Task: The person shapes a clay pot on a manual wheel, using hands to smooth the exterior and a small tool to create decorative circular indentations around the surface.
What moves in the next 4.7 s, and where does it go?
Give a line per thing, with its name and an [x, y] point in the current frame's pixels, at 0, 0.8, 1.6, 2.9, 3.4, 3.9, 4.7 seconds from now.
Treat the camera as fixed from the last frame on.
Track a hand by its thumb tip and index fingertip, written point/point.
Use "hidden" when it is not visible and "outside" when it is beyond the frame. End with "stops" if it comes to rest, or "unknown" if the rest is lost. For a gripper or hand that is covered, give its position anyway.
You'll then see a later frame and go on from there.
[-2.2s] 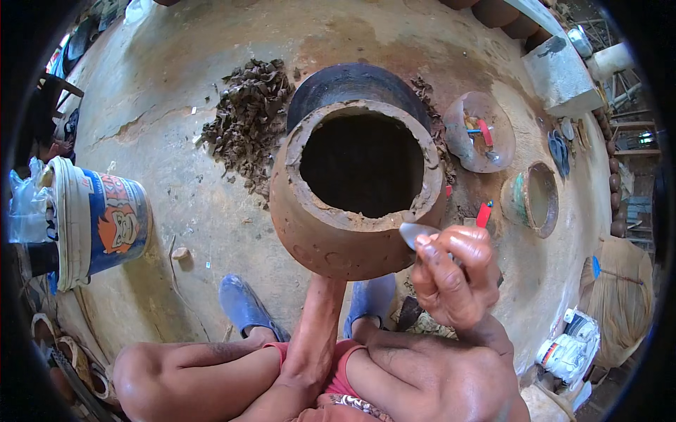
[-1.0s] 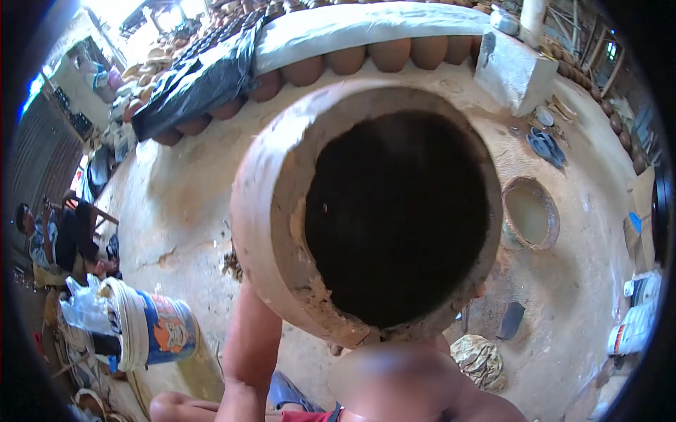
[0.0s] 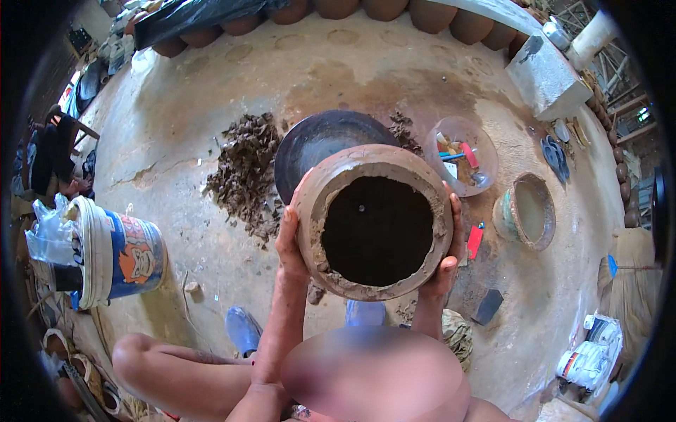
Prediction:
round clay pot with circular indentations: [374, 223] [394, 208] [385, 207] [358, 194] [348, 156] [341, 145] [335, 146]
left hand: [280, 207]/[316, 187] [283, 209]/[319, 137] [265, 263]/[290, 156] [324, 216]/[351, 187] [338, 193]/[383, 176] [338, 193]/[388, 169] [340, 202]/[395, 172]
right hand: [463, 280]/[457, 193] [489, 283]/[484, 195] [509, 254]/[475, 182] [498, 171]/[474, 139] [376, 91]/[396, 95] [338, 102]/[366, 104] [313, 117]/[347, 107]

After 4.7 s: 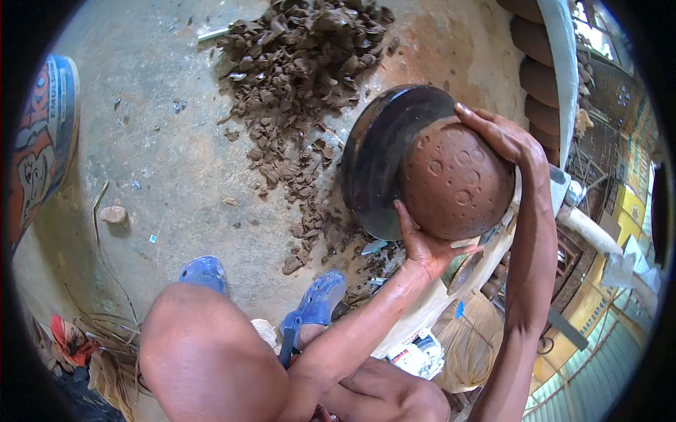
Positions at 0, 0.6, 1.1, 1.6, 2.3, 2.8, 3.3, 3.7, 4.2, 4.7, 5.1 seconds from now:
round clay pot with circular indentations: [457, 179] [484, 210] [468, 195] [462, 182] [448, 160] [423, 210] [492, 262] [475, 257] [467, 257] [472, 257] [473, 258]
left hand: [389, 200]/[438, 198] [447, 227]/[452, 174] [406, 224]/[486, 201] [422, 212]/[499, 187] [476, 198]/[454, 117] [455, 220]/[451, 159] [436, 198]/[454, 183] [447, 194]/[469, 195] [445, 194]/[461, 195] [451, 193]/[469, 196] [460, 188]/[475, 198]
right hand: [457, 109]/[468, 116] [463, 246]/[461, 233] [467, 197]/[465, 168] [482, 194]/[474, 157] [492, 179]/[480, 140] [560, 311]/[549, 244] [442, 319]/[457, 287] [420, 285]/[438, 251] [415, 284]/[436, 250] [420, 282]/[442, 247] [421, 279]/[441, 242]

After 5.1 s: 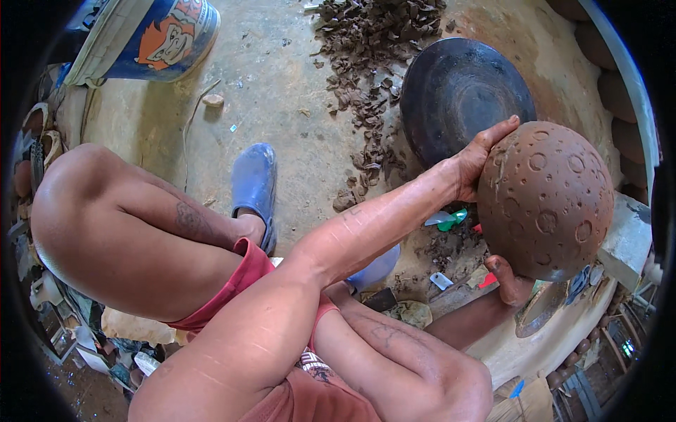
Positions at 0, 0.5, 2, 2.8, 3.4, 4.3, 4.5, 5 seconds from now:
round clay pot with circular indentations: [545, 200] [543, 197] [540, 171] [532, 125] [522, 123] [513, 119] stops
left hand: [510, 101]/[544, 143] [504, 110]/[539, 146] [489, 88]/[528, 118] [537, 50]/[531, 43] [555, 94]/[540, 48] [508, 34]/[513, 27] [449, 31]/[460, 19] [462, 46]/[483, 45]
right hand: [487, 260]/[518, 229] [488, 264]/[527, 230] [491, 246]/[516, 223] [604, 184]/[582, 142] unknown

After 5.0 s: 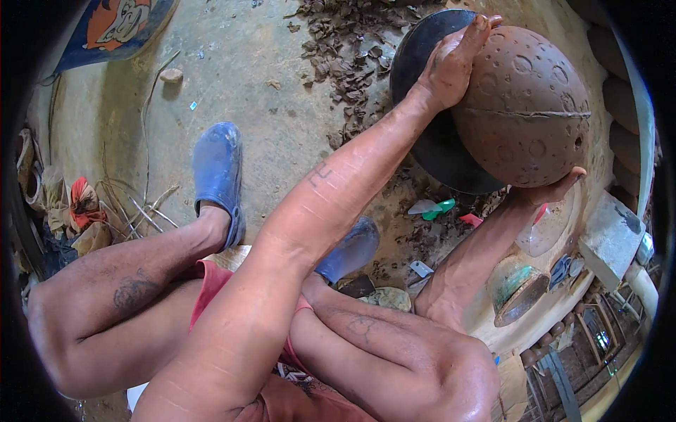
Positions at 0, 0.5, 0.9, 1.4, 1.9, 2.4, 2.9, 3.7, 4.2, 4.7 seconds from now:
round clay pot with circular indentations: [522, 108] [521, 108] [521, 107] [518, 99] [516, 100] [514, 95] [516, 101] [546, 130] [524, 106] [524, 106]
left hand: [476, 20]/[496, 23] [474, 21]/[495, 23] [463, 11]/[484, 17] outside/[476, 3] outside outside outside unknown
right hand: [585, 176]/[568, 132] [578, 177]/[563, 132] [566, 182]/[561, 132] [543, 201]/[546, 149] [541, 197]/[537, 134] [533, 189]/[528, 126] [528, 192]/[526, 135] [532, 197]/[531, 141] [467, 232]/[461, 232] [410, 204]/[423, 198]

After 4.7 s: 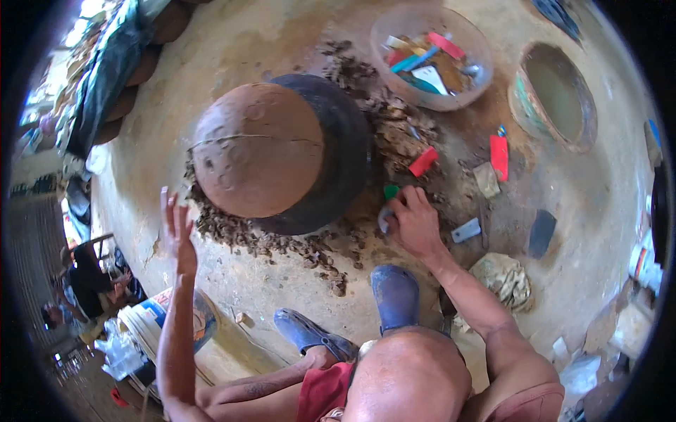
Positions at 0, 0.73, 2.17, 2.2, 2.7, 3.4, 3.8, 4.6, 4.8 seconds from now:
small translucent plastic scraper: [384, 219] [418, 179] [204, 86] [200, 100] [245, 162] [195, 161] [234, 159] [201, 151] [207, 148]
dark round pottery wheel: [325, 156] [314, 166] [284, 167] [287, 164] [296, 169] [283, 161] [265, 157] stops
left hand: [175, 208]/[166, 191] [280, 214]/[246, 204] [294, 207]/[256, 194] [295, 208]/[260, 195] [306, 221]/[273, 204] [301, 220]/[267, 202] [280, 224]/[227, 192] [298, 230]/[233, 188] unknown
right hand: [395, 220]/[394, 206] [436, 186]/[431, 176] [222, 62]/[219, 63] [215, 77]/[213, 79] [251, 139]/[259, 147] [202, 129]/[204, 139] [242, 136]/[245, 139] [211, 117]/[212, 123] [212, 117]/[214, 120]

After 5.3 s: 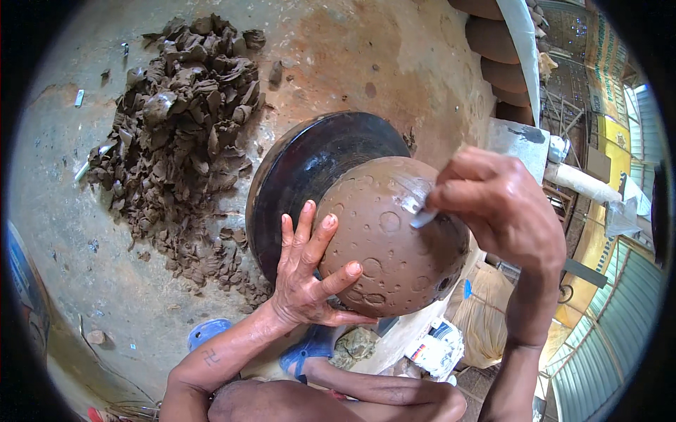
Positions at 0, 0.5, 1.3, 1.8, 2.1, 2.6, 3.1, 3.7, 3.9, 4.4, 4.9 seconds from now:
round clay pot with circular indentations: [392, 236] [395, 236] hidden hidden [391, 237] [398, 240] [394, 238] [383, 229] [381, 227] [367, 211] [357, 203]
small translucent plastic scraper: [424, 217] [457, 288] [389, 185] [364, 167] [386, 193] [381, 170] [460, 262] [436, 275] [424, 293] [415, 290] [372, 266]
left hand: [371, 323]/[367, 267] [366, 319]/[364, 253] unknown
right hand: [449, 208]/[434, 206] [469, 282]/[464, 277] [415, 176]/[404, 174] [396, 152]/[379, 147] [408, 176]/[394, 179] [424, 165]/[405, 162] [472, 271]/[463, 264] [446, 284]/[449, 276] [423, 300]/[431, 296] [414, 299]/[420, 290] [368, 274]/[378, 267]

